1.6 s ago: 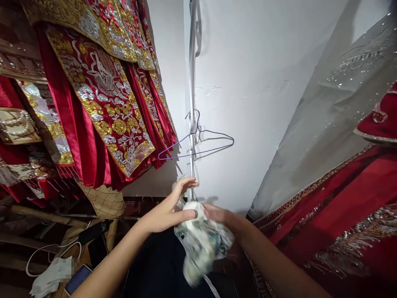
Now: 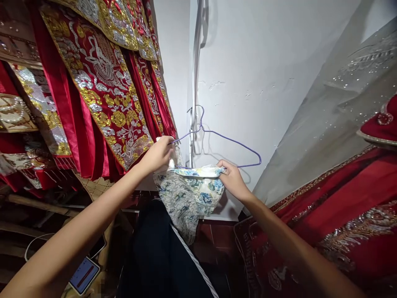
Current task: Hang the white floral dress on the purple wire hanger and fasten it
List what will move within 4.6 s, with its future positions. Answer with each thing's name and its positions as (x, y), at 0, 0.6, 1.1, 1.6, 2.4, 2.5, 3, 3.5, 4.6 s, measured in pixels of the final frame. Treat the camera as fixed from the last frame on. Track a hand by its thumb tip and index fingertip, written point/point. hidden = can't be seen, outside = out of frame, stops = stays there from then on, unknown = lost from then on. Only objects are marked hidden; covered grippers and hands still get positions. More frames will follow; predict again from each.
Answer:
white floral dress: (188, 197) (216, 193) (221, 182) (224, 188) (177, 205) (180, 202) (196, 188) (198, 189) (191, 171)
purple wire hanger: (208, 145) (209, 139) (202, 137) (208, 124) (169, 171) (173, 167) (182, 134) (196, 138) (179, 140)
left hand: (175, 150)/(178, 144) (177, 143)/(180, 144) (171, 143)/(171, 144) (169, 133)/(171, 130) (148, 169)/(159, 170) (158, 164)/(167, 165) (168, 134)/(159, 139) (176, 138)/(173, 138) (190, 205)/(188, 195)
right hand: (218, 174)/(218, 173) (261, 155)/(265, 136) unknown

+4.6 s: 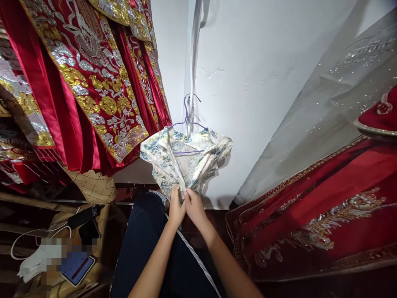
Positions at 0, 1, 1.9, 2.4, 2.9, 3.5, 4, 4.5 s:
white floral dress: (187, 164) (193, 174) (191, 165) (188, 177) (181, 165) (201, 190) (203, 213) (190, 201)
left hand: (186, 197)/(184, 187) (195, 194)/(197, 186) (180, 121)/(182, 124) (191, 136)/(190, 139) (138, 164)/(138, 170) (169, 185)/(172, 184) (202, 205)/(207, 195) (176, 202)/(172, 207)
right hand: (185, 194)/(181, 198) (196, 139)/(201, 141) (205, 152)/(211, 152) (189, 132)/(190, 144) (186, 174)/(188, 186) (218, 194)/(222, 201) (210, 190)/(197, 198) (198, 168)/(195, 168)

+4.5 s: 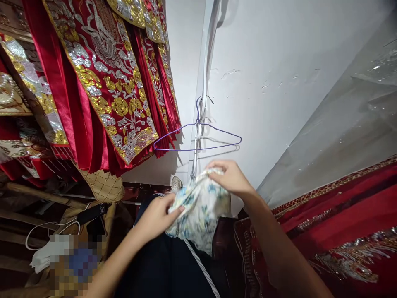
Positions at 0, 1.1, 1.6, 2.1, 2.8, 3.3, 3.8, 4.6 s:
white floral dress: (200, 209) (194, 192) (208, 186) (210, 189) (213, 226) (191, 238) (200, 172) (190, 179)
purple wire hanger: (198, 135) (217, 141) (202, 132) (203, 131) (206, 165) (205, 170) (221, 118) (209, 135)
left hand: (185, 208)/(180, 213) (175, 146)/(179, 143) (168, 132)/(172, 132) (164, 137)/(167, 132) (213, 155)/(213, 148) (234, 164)/(239, 156) unknown
right hand: (209, 173)/(206, 173) (222, 172)/(214, 170) (250, 147)/(247, 152) unknown

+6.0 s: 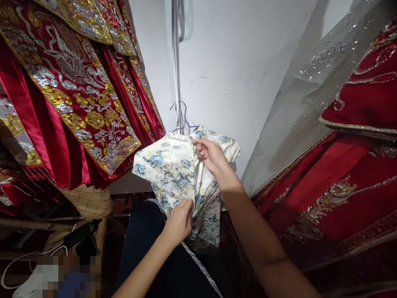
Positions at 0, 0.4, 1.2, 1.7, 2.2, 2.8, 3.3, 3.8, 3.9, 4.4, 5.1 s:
white floral dress: (185, 178) (185, 181) (202, 177) (186, 219) (185, 204) (171, 193) (177, 194) (176, 188) (186, 185) (195, 186) (190, 178)
purple wire hanger: (185, 128) (185, 128) (185, 128) (185, 128) (185, 128) (185, 128) (185, 128) (193, 141) (188, 141) (184, 135) (181, 127)
left hand: (189, 213)/(192, 216) (180, 151)/(181, 142) (170, 185)/(170, 189) (184, 179)/(189, 180) (180, 203)/(180, 205) (157, 185)/(145, 196) (142, 176)/(141, 177) (152, 145)/(163, 137) (151, 145)/(164, 138) (153, 138)/(151, 135) (144, 136)/(146, 135)
right hand: (194, 144)/(193, 147) (187, 147)/(185, 151) (195, 203)/(195, 211) (186, 190)/(183, 194) (190, 172)/(189, 179) (187, 147)/(189, 147) (202, 161)/(200, 163) (200, 183)/(195, 164) (215, 166)/(219, 144) (223, 137)/(217, 149) (228, 136)/(220, 139)

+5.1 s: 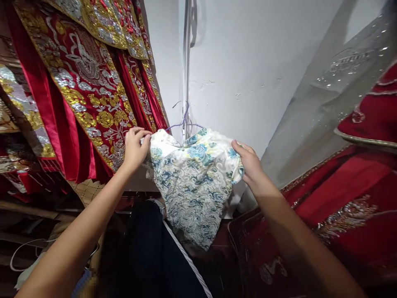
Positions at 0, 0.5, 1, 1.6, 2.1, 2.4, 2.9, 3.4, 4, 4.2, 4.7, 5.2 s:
white floral dress: (192, 182) (173, 244) (179, 204) (188, 180) (191, 186) (192, 186) (176, 172) (174, 175) (189, 178) (185, 177) (184, 183) (183, 171)
purple wire hanger: (186, 131) (169, 176) (169, 156) (183, 136) (182, 139) stops
left hand: (150, 137)/(152, 136) (172, 203)/(184, 189) (141, 152)/(145, 152) (161, 160)/(159, 158) (174, 175)/(170, 170) (174, 185)/(171, 182) (175, 203)/(173, 197) (175, 205)/(173, 196) (190, 210)/(187, 217) (191, 212)/(189, 216) (181, 142)/(182, 146) (146, 168)/(145, 172)
right hand: (234, 142)/(226, 145) (182, 283)/(170, 237) (217, 154)/(213, 165) (229, 141)/(216, 144) (222, 144)/(216, 150) (212, 161)/(220, 152) (184, 202)/(187, 197) (182, 203)/(183, 209) (188, 173)/(186, 179) (190, 139)/(187, 144) (183, 150)/(182, 157) (184, 178)/(183, 185)

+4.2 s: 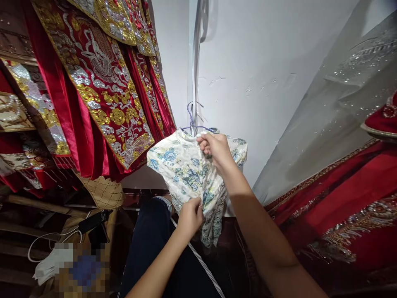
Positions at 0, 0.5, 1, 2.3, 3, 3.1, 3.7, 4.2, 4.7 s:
white floral dress: (195, 174) (195, 179) (192, 168) (189, 197) (192, 179) (199, 179) (197, 181) (198, 178) (202, 204)
purple wire hanger: (194, 129) (194, 129) (194, 129) (194, 129) (194, 137) (195, 134) (192, 132) (193, 131) (166, 146)
left hand: (200, 208)/(200, 213) (192, 138)/(193, 142) (154, 165)/(154, 169) (158, 200)/(153, 199) (162, 142)/(165, 138) (162, 140)/(165, 140) (159, 134)/(156, 135) (167, 136)/(165, 140) (172, 139)/(170, 145)
right hand: (201, 135)/(198, 141) (194, 147)/(193, 153) (194, 175)/(194, 182) (208, 161)/(203, 162) (226, 153)/(226, 134) (229, 150)/(228, 145) (225, 144)/(227, 147) (235, 147)/(224, 142) (210, 164)/(196, 162)

